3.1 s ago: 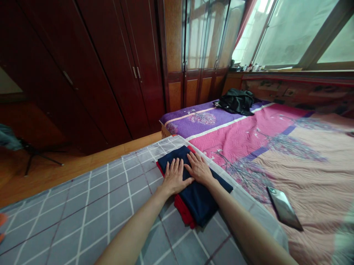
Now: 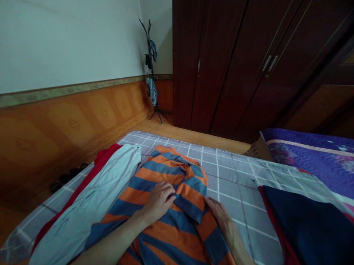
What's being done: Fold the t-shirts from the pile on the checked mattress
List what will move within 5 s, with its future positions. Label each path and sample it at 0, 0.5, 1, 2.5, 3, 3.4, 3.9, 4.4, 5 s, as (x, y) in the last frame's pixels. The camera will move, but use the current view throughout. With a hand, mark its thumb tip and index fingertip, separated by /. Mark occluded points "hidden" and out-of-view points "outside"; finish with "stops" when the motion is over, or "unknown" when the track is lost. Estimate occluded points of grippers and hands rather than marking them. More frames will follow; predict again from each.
orange and blue striped t-shirt: (169, 213) (164, 220) (159, 215) (190, 150) (188, 201) (188, 212) (191, 204) (189, 203) (189, 202)
left hand: (175, 200)/(178, 198) (170, 161)/(174, 160) (169, 152)/(168, 154) (108, 143)/(109, 142) (107, 205)/(107, 207) unknown
right hand: (212, 217)/(204, 199) (211, 211)/(207, 200) (191, 187)/(194, 190) outside unknown

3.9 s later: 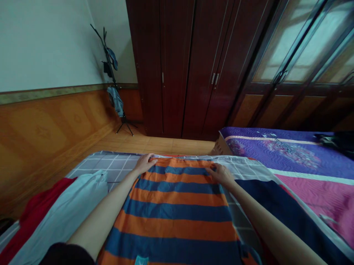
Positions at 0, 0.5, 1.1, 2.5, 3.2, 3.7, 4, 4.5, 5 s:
left hand: (155, 161)/(155, 155) (150, 157)/(148, 152) (139, 156)/(139, 156) unknown

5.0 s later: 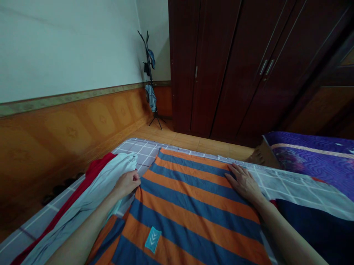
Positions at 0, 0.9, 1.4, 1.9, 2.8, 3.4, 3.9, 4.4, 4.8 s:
orange and blue striped t-shirt: (191, 217) (193, 216) (193, 216) (191, 217) (190, 222) (192, 227) (192, 228) (190, 228) (187, 224)
left hand: (138, 180)/(138, 183) (151, 168)/(151, 169) (157, 168)/(160, 161) (151, 166)/(151, 166) (142, 190)/(141, 187) (121, 226)/(125, 221) (111, 219)/(113, 221) (120, 209)/(120, 214) (156, 192)/(156, 176)
right hand: (227, 175)/(229, 167) (227, 175)/(229, 166) (227, 175)/(229, 166) (250, 169)/(250, 172) (245, 172)/(247, 177) stops

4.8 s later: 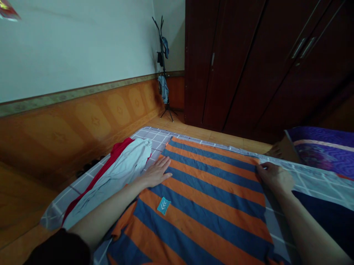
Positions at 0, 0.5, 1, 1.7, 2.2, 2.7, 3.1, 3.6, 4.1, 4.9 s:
orange and blue striped t-shirt: (195, 202) (193, 206) (192, 215) (189, 215) (190, 215) (185, 217) (183, 217) (182, 222) (181, 221) (180, 213)
left hand: (169, 172)/(169, 160) (166, 189)/(171, 174) (166, 193)/(170, 178) (165, 194)/(168, 179) (165, 194)/(168, 179) (165, 207)/(172, 191) outside outside outside (249, 247)/(266, 252)
right hand: (257, 165)/(259, 167) (257, 165)/(260, 168) (260, 202)/(265, 202) (276, 240)/(276, 239) (256, 234)/(254, 215) outside outside outside outside outside

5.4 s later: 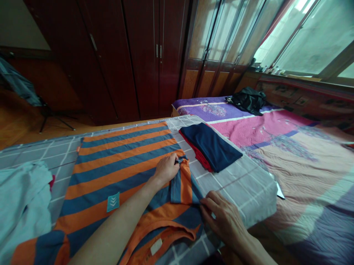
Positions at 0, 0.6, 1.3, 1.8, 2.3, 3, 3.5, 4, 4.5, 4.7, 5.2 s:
orange and blue striped t-shirt: (133, 183) (134, 181) (133, 181) (132, 184) (132, 184) (137, 181) (139, 181) (138, 184) (141, 180) stops
left hand: (178, 163)/(179, 161) (175, 168)/(177, 158) (185, 165)/(190, 158) (174, 151)/(177, 146) (52, 201)/(60, 187) outside outside (97, 209)/(95, 191) outside outside (55, 231)/(75, 208)
right hand: (204, 205)/(201, 209) (201, 205)/(200, 210) (195, 202)/(194, 209) (175, 195)/(172, 174) (165, 208)/(153, 188) outside outside unknown

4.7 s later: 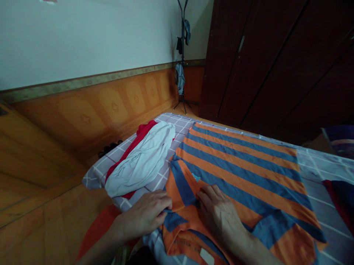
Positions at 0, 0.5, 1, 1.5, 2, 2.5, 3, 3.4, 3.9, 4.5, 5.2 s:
left hand: (164, 212)/(169, 215) (169, 168)/(179, 165) (168, 162)/(171, 163) (172, 156)/(175, 159) (170, 157)/(173, 154) (170, 157)/(173, 157) (169, 155)/(170, 158) (179, 161)/(179, 160) (181, 159)/(183, 158) (188, 196)/(193, 171) (166, 257)/(183, 251)
right hand: (205, 199)/(197, 198) (207, 203)/(200, 207) (208, 202)/(199, 204) (207, 203)/(198, 204) (207, 203)/(198, 205) (207, 203)/(198, 204) (210, 201)/(200, 200) (205, 209)/(193, 201) (201, 213)/(190, 207) (231, 224)/(220, 198) outside

